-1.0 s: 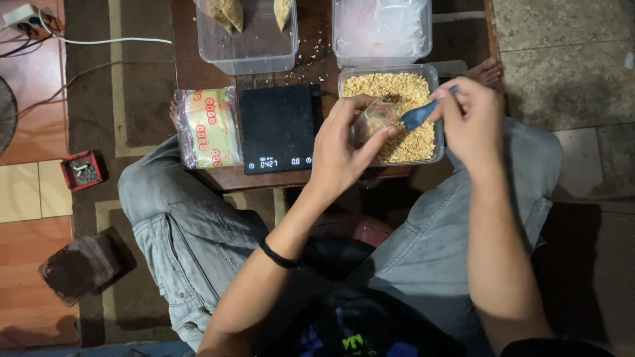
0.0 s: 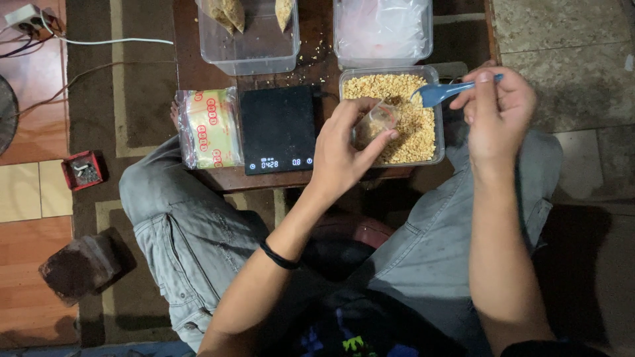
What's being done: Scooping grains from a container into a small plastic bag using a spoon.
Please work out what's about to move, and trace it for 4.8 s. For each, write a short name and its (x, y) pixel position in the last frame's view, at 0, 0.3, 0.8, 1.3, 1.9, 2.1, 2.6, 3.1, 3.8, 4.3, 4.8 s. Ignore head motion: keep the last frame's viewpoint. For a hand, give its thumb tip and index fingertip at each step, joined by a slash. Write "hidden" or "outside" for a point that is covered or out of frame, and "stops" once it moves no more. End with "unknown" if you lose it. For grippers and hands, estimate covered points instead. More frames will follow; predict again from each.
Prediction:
blue plastic spoon: (443, 92) (422, 96) (446, 77) (430, 85) (423, 87) (434, 88) (428, 91) (411, 95) (421, 96) (418, 116) (415, 111)
right hand: (482, 75)/(471, 80) (462, 86)/(452, 86) (478, 71)/(472, 68) (457, 75)/(446, 74) (454, 77)/(437, 79) (476, 76)/(457, 76) (466, 83)/(457, 78) (435, 87)/(424, 85) (468, 83)/(448, 86) (440, 95)/(426, 103) (442, 91)/(427, 97)

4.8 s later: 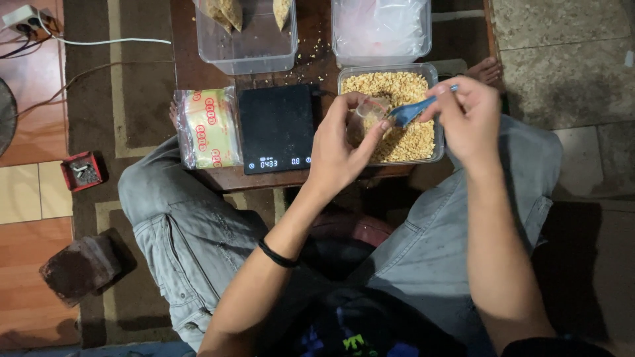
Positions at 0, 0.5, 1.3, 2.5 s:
blue plastic spoon: (415, 109) (417, 94) (412, 117) (413, 118)
right hand: (441, 89)/(426, 95) (455, 85)/(445, 86) (429, 100)/(416, 107) (438, 94)/(426, 100)

